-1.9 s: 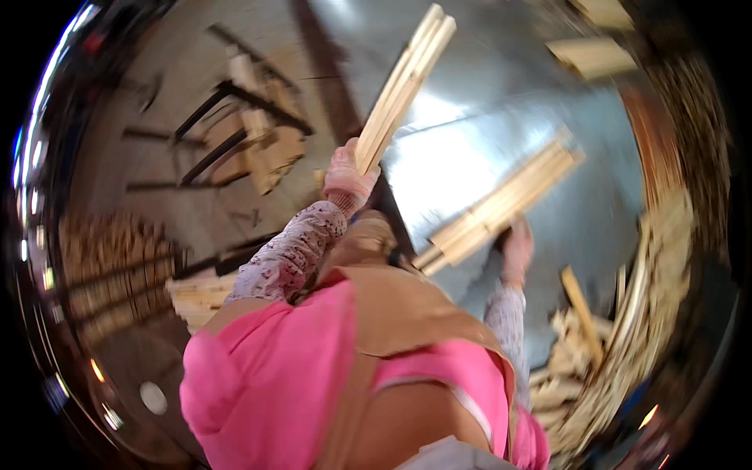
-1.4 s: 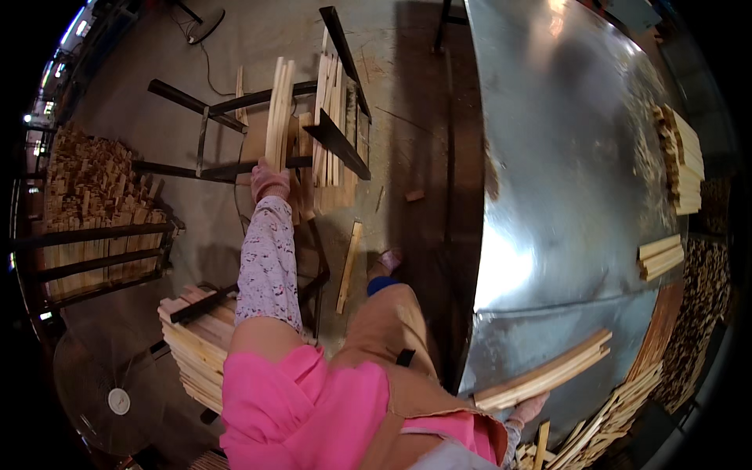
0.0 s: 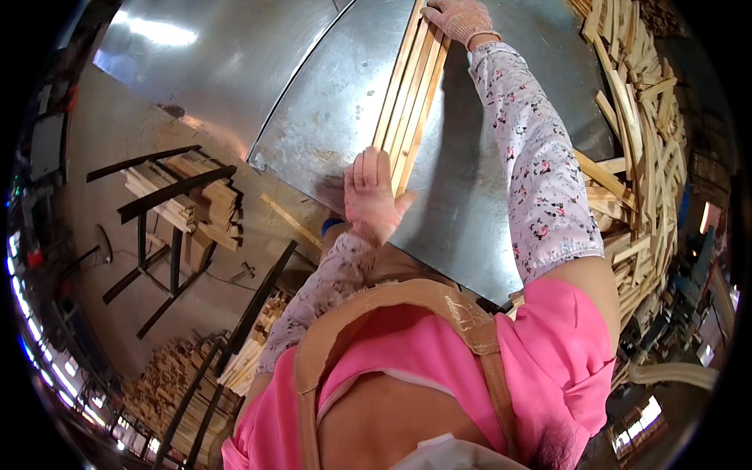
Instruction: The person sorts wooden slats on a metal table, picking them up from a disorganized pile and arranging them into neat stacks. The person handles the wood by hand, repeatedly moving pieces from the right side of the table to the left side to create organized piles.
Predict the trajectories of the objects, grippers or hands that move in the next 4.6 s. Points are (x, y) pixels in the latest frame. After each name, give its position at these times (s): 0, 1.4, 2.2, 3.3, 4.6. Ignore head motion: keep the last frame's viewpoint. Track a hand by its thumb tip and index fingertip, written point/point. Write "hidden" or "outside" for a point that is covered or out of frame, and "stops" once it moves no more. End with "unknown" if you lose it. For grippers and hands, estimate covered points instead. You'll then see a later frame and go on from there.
bundle of curved wooden slats: (411, 100) (402, 117) stops
narrow wooden slat: hidden hidden (594, 264) (506, 145) hidden
long flat wooden slat: hidden hidden (644, 259) (634, 277) (541, 365)
left hand: (410, 193)/(382, 156) (519, 331)/(529, 327) (597, 284)/(598, 273) (481, 209)/(464, 194) (546, 360)/(560, 354)
right hand: (432, 18)/(434, 16) (524, 366)/(524, 363) (531, 353)/(527, 349) (613, 287)/(602, 279) (536, 362)/(528, 361)

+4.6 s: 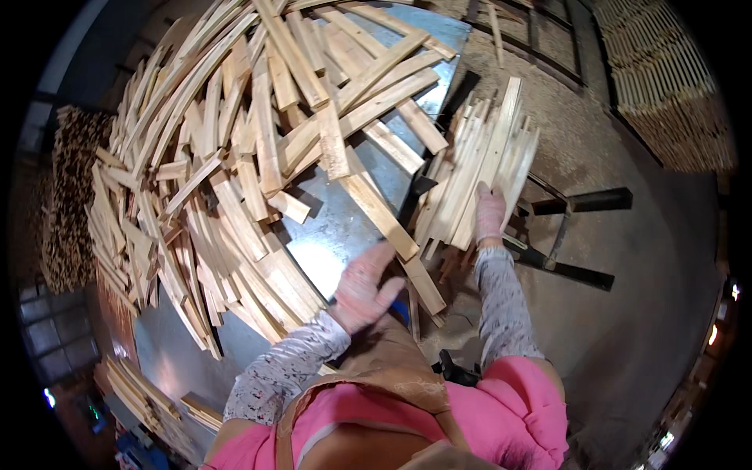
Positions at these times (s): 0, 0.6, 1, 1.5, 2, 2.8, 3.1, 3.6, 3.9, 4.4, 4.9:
bundle of curved wooden slats: (202, 411) (202, 411) (202, 411) (202, 411) (202, 411) (202, 411) (202, 411) (223, 439) (215, 428) (250, 423) (250, 423)
long flat wooden slat: (491, 159) (471, 165) hidden hidden hidden hidden hidden hidden hidden hidden hidden
pair of wooden slats: (364, 108) (346, 111) (306, 209) (229, 370) (227, 393) (241, 415) (240, 419) (239, 427) (223, 418) (240, 421) (240, 421)
wide curved wooden slat: hidden hidden (306, 163) (245, 355) (232, 396) outside (269, 465) (257, 462) stops
thin wooden slat: hidden hidden hidden hidden hidden hidden hidden (138, 331) (138, 319) (164, 333) (189, 363)
left hand: (402, 286)/(394, 245) (311, 174)/(294, 140) (299, 261)/(278, 225) (282, 412)/(262, 399) (265, 409)/(270, 399) (264, 462)/(267, 458) (247, 450)/(245, 443) (234, 437)/(232, 437) (208, 413)/(201, 409) (202, 352)/(192, 341) (213, 361)/(208, 348)
right hand: (480, 183)/(488, 183) (442, 154)/(453, 137) (315, 204)/(327, 171) (281, 375)/(275, 354) (249, 397)/(249, 385) (267, 428)/(249, 406) (268, 434)/(252, 412) (253, 429)/(240, 419) (153, 312)/(148, 307) (146, 229)/(147, 192) (216, 358)/(196, 337)

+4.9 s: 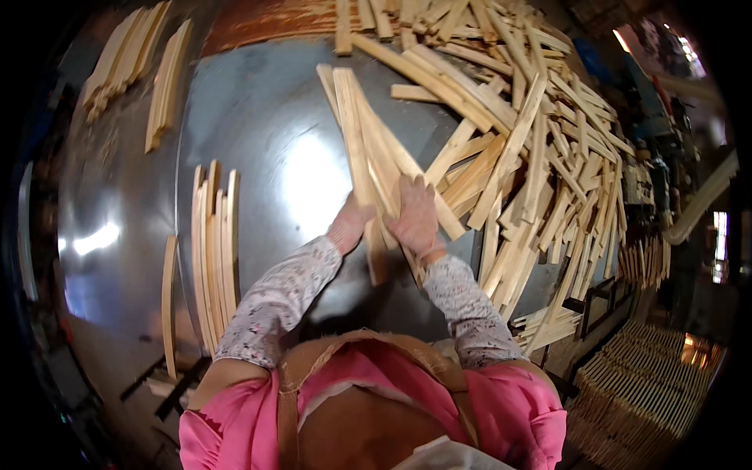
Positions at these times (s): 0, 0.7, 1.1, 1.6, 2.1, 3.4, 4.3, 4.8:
bundle of curved wooden slats: (208, 253) (218, 233) (217, 248) (210, 268) stops
wide curved wooden slat: (169, 305) (169, 305) (169, 305) (169, 305) (170, 263) (168, 292) stops
thin wooden slat: (358, 170) (265, 265) (248, 274) hidden hidden hidden hidden hidden
flat wooden slat: (382, 176) (347, 234) (352, 236) (247, 244) (174, 276) (176, 292) stops
flat wooden slat: (367, 153) (314, 243) (314, 243) (313, 216) (254, 278) stops
flat wooden slat: (409, 164) (369, 209) (369, 209) (369, 209) (369, 209) (328, 199) (357, 182) (393, 215)
curved wooden slat: (425, 80) (425, 80) (425, 80) (425, 80) (425, 80) (392, 83) (355, 167) (400, 218)
straight wooden slat: hidden hidden hidden hidden hidden (499, 143) (499, 143) (419, 205)
left hand: (376, 206)/(373, 187) (230, 297)/(196, 287) (228, 307)/(207, 291) (255, 295)/(247, 275) (176, 318)/(163, 305) (351, 237)/(350, 232) (382, 231)/(364, 217) (380, 267)/(396, 251)
right hand: (387, 212)/(407, 176) (267, 303)/(279, 273) (370, 304)/(383, 281) (338, 276)/(357, 246) (294, 282)/(303, 259) (368, 93)/(372, 100) (393, 219)/(394, 209) (417, 209)/(419, 199)

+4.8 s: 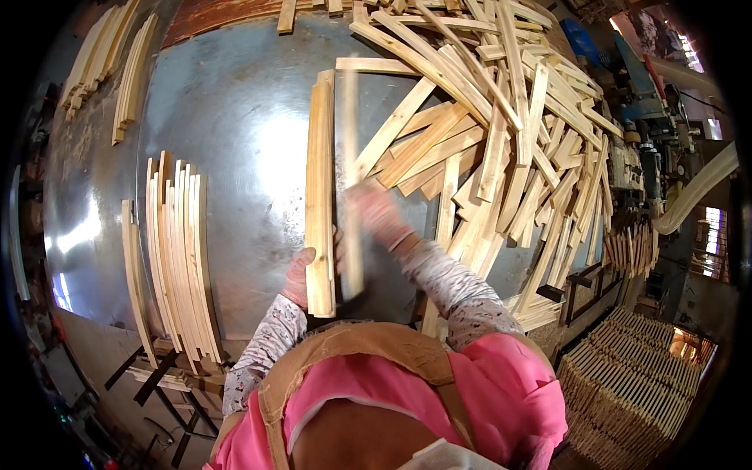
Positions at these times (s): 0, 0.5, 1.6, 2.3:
flat wooden slat: (323, 194) (329, 163) hidden hidden
straight wooden slat: (351, 182) (348, 167) hidden hidden
curved wooden slat: (472, 61) (449, 54) (170, 308) (134, 289)
left hand: (312, 250)/(335, 232) (330, 232)/(348, 228) (176, 307)/(158, 290) (205, 293)/(192, 283)
right hand: (352, 187)/(357, 176) (469, 104)/(473, 98) (198, 268)/(187, 255) (174, 172)/(194, 165)

